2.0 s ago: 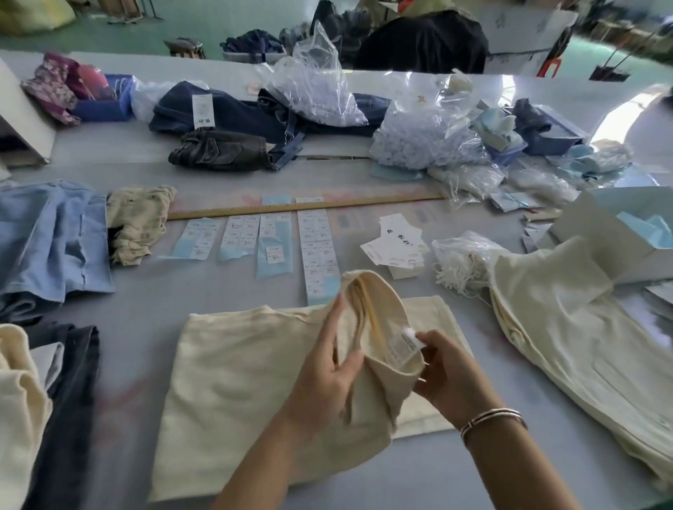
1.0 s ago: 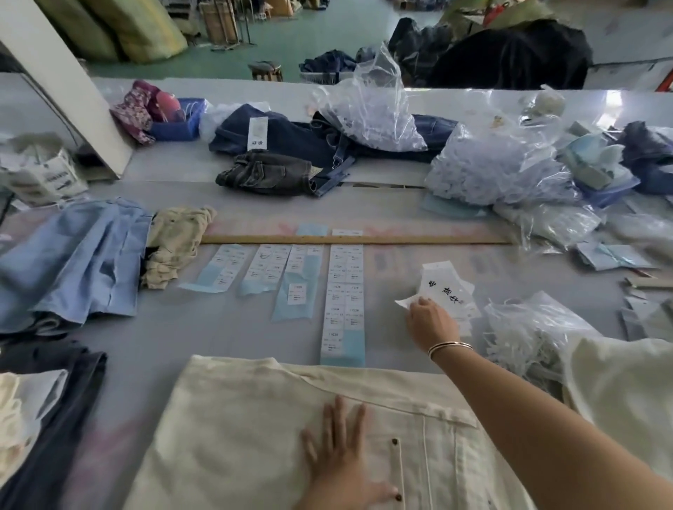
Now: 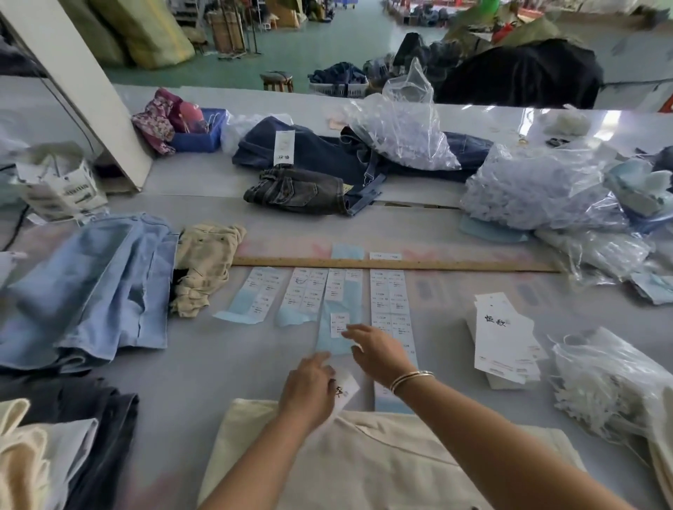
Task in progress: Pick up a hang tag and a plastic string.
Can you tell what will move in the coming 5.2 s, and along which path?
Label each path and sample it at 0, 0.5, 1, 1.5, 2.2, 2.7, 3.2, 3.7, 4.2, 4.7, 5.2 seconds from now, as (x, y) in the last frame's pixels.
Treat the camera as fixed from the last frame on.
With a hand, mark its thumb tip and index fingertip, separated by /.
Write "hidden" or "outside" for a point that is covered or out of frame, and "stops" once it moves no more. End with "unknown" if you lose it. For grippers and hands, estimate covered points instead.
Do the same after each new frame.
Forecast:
white hang tag: (339, 391) (322, 383) (326, 355) (370, 411) (451, 506) (457, 494) (456, 500) (535, 495) (525, 480) (564, 450) (507, 473)
clear bag of white strings: (610, 384) (610, 384) (610, 384) (610, 384) (610, 384) (610, 384) (600, 377) (607, 396) (627, 399) (632, 388) (625, 382)
small white sticker: (340, 324) (338, 320) (391, 309) (371, 416) (439, 504) (446, 503) (444, 503) (523, 498) (513, 481) (548, 453) (490, 475)
left hand: (331, 375)/(333, 370) (330, 365)/(335, 348) (314, 331)/(328, 329) (349, 376)/(373, 369) (443, 479)/(447, 471) (452, 479)/(452, 474) (447, 478)/(452, 473) (522, 448)/(546, 456) (505, 436)/(529, 455) (554, 414)/(566, 415) (499, 438)/(500, 435)
right hand: (353, 343)/(338, 329) (335, 324)/(337, 333) (394, 314)/(387, 309) (388, 431)/(374, 415) (561, 458)/(549, 447) (573, 418)/(573, 413) (604, 349)/(595, 348) (568, 390)/(571, 395) (548, 454)/(533, 440) (596, 431)/(585, 396) (607, 384)/(608, 369)

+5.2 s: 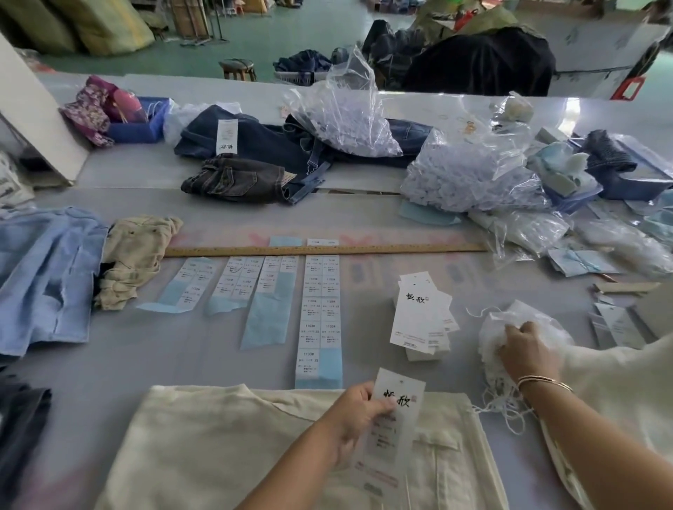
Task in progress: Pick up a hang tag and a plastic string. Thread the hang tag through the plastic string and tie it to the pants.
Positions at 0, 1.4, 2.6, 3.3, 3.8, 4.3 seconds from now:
white hang tag: (387, 433) (299, 506) outside outside outside (400, 490)
thin white plastic string: hidden (354, 474) (338, 468) (374, 481) (439, 462) (435, 448)
left hand: (395, 404)/(398, 401) (330, 446)/(329, 458) (330, 473)/(328, 472) (375, 478)/(371, 480) (437, 447)/(436, 454) (435, 440)/(433, 438)
right hand: (507, 350)/(510, 337) (358, 459)/(348, 498) (332, 488)/(319, 484) (396, 496)/(390, 469) (439, 470)/(431, 476) (435, 450)/(440, 475)

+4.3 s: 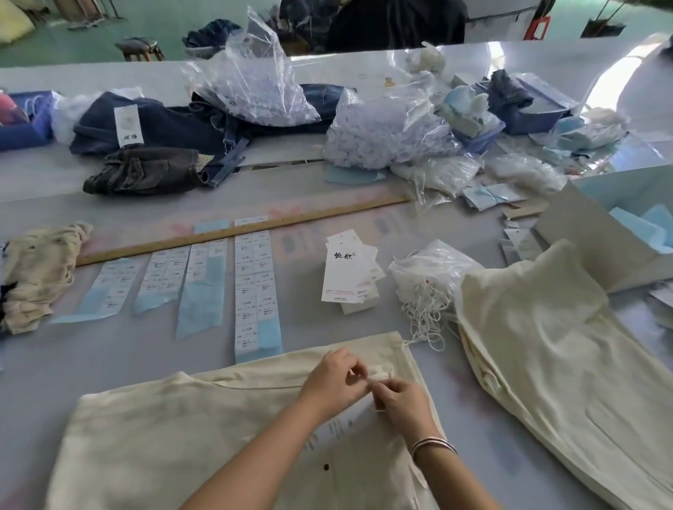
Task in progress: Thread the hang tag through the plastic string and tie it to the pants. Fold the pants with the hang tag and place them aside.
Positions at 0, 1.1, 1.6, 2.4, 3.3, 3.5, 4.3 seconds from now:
white hang tag: (342, 426) (342, 423) (372, 438) (388, 378) (381, 371) (391, 372) hidden
thin white plastic string: (369, 383) (370, 376) (378, 368) (376, 355) (360, 366) hidden hidden
left hand: (368, 376)/(366, 374) (351, 356)/(354, 361) (367, 351)/(367, 361) (371, 359)/(374, 358) (358, 363)/(345, 350) (158, 436)/(99, 430) unknown
right hand: (370, 384)/(374, 404) (390, 398)/(380, 381) (394, 364)/(387, 344) (378, 349)/(375, 349) (385, 356)/(379, 346) (376, 370)/(368, 359) unknown

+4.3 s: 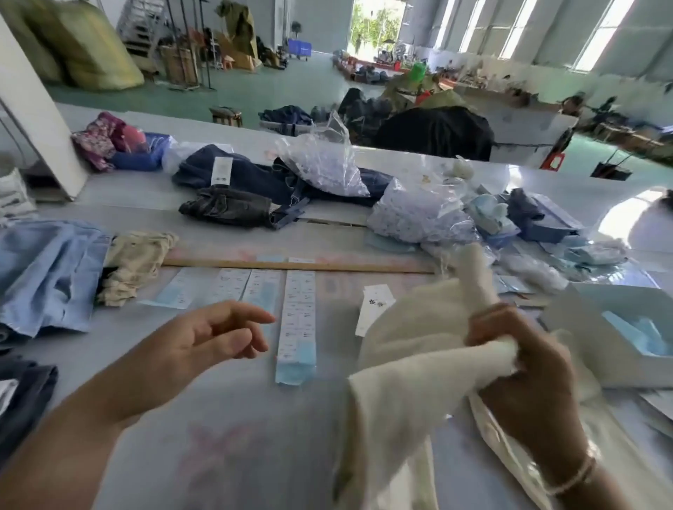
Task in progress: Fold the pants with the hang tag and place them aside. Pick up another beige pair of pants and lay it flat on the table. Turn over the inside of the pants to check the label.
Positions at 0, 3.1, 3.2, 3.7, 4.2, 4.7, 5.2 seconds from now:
beige pants: hidden (274, 393) (272, 433) (258, 458) (252, 464) (246, 473) (233, 479)

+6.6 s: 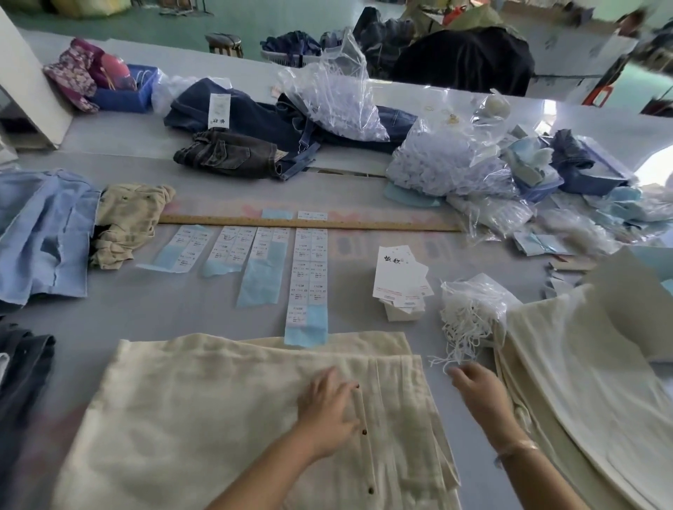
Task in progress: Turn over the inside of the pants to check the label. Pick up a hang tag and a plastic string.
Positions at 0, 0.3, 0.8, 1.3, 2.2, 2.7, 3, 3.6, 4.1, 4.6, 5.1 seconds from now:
white hang tag: (393, 272) (391, 267) (389, 258) (262, 392) (280, 394) (273, 365) (277, 374) (300, 392) (340, 396) (344, 399) (344, 381)
thin white plastic string: hidden hidden hidden hidden hidden hidden hidden hidden hidden (500, 290) (475, 239)
small white sticker: hidden hidden hidden (295, 314) (305, 314) (308, 311) (279, 375) (301, 397) (337, 400) (341, 403) (343, 387)
left hand: (360, 414)/(355, 374) (346, 424)/(337, 362) (340, 380)/(338, 362) (273, 355)/(282, 352) (292, 365)/(298, 350) (268, 343)/(291, 344) (270, 346)/(302, 350) (302, 381)/(312, 372) (335, 379)/(345, 375) (343, 376)/(350, 374) (341, 342)/(347, 336)
right hand: (449, 372)/(446, 382) (381, 298)/(383, 285) (388, 267)/(385, 269) (302, 319)/(295, 309) (299, 310)/(301, 317) (318, 316)/(305, 312) (291, 384)/(282, 377) (369, 424)/(361, 418) (433, 351)/(437, 353) (512, 279)/(513, 280) (473, 248)/(476, 251)

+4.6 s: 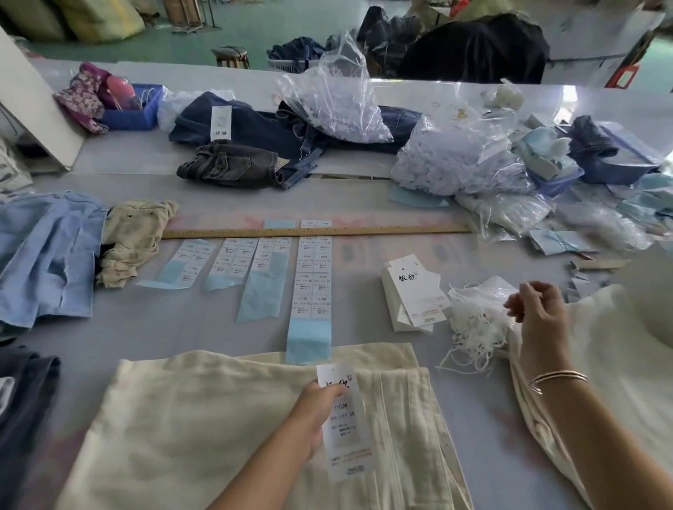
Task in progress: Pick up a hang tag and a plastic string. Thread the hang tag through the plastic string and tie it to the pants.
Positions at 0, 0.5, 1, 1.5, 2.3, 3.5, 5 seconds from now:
white hang tag: (343, 421) (341, 402) (301, 422) (324, 417) (381, 471) outside outside
thin white plastic string: (510, 298) (477, 245) (335, 357) (325, 377) (407, 426) (427, 497) (437, 493)
small white sticker: (343, 423) (342, 408) (298, 427) hidden hidden hidden hidden
left hand: (344, 394)/(352, 390) (339, 358)/(346, 351) (326, 362)/(335, 361) (326, 377)/(311, 353) (405, 419)/(407, 424) (422, 485)/(424, 498) (409, 464)/(412, 471)
right hand: (524, 285)/(524, 287) (475, 255)/(478, 259) (330, 356)/(328, 371) (325, 385)/(322, 396) (407, 444)/(409, 409) (426, 502)/outside outside/(427, 472)

